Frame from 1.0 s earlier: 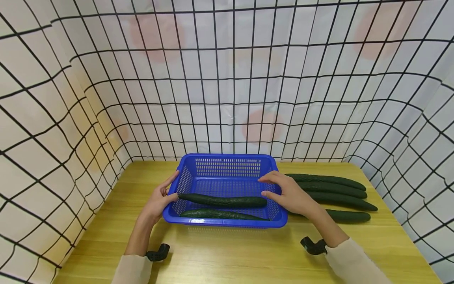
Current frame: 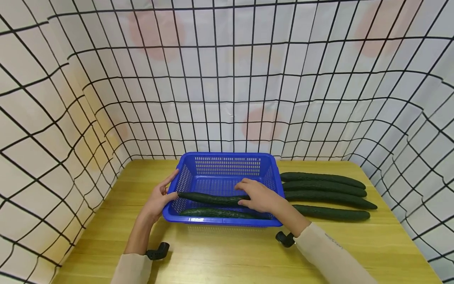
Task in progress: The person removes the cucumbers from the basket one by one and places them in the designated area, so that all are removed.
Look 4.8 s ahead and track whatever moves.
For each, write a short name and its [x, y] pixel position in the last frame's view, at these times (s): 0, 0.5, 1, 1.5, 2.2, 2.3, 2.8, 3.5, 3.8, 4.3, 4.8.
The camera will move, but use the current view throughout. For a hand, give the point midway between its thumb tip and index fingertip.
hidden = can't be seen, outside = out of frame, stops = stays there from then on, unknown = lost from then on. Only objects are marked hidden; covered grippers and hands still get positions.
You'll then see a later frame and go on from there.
long dark green cucumber: [223, 200] [223, 201] [223, 200] [223, 194] [224, 186] [226, 183] [246, 179] [293, 184] [309, 189] [331, 197] [335, 216]
right hand: [239, 196] [241, 202] [242, 200] [235, 195] [233, 186] [235, 183] [258, 179] [305, 184] [322, 190] [347, 199] [343, 218]

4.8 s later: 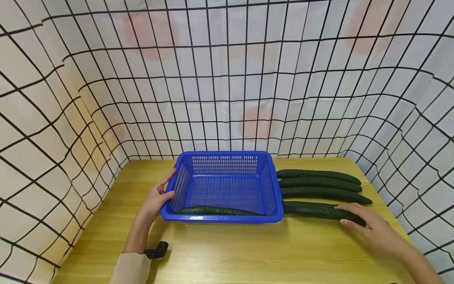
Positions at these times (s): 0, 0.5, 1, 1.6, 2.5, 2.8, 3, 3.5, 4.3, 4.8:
long dark green cucumber: [331, 211] [331, 213] [330, 213] [330, 220] stops
curved dark green cucumber: [219, 211] [219, 211] [219, 211] [219, 211] [219, 211] [219, 211] [219, 211] [219, 211] [222, 211] [227, 206]
right hand: [340, 213] [331, 212] [328, 211] [316, 195] [264, 189] [246, 193] [236, 195] [224, 203] [230, 213] [227, 204]

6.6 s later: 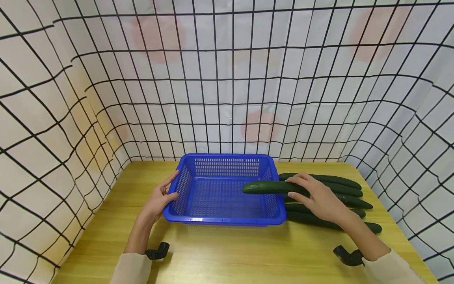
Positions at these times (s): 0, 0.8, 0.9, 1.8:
curved dark green cucumber: [291, 188] [338, 208] [338, 214] [332, 229]
right hand: [290, 187] [341, 208] [340, 214] [327, 229]

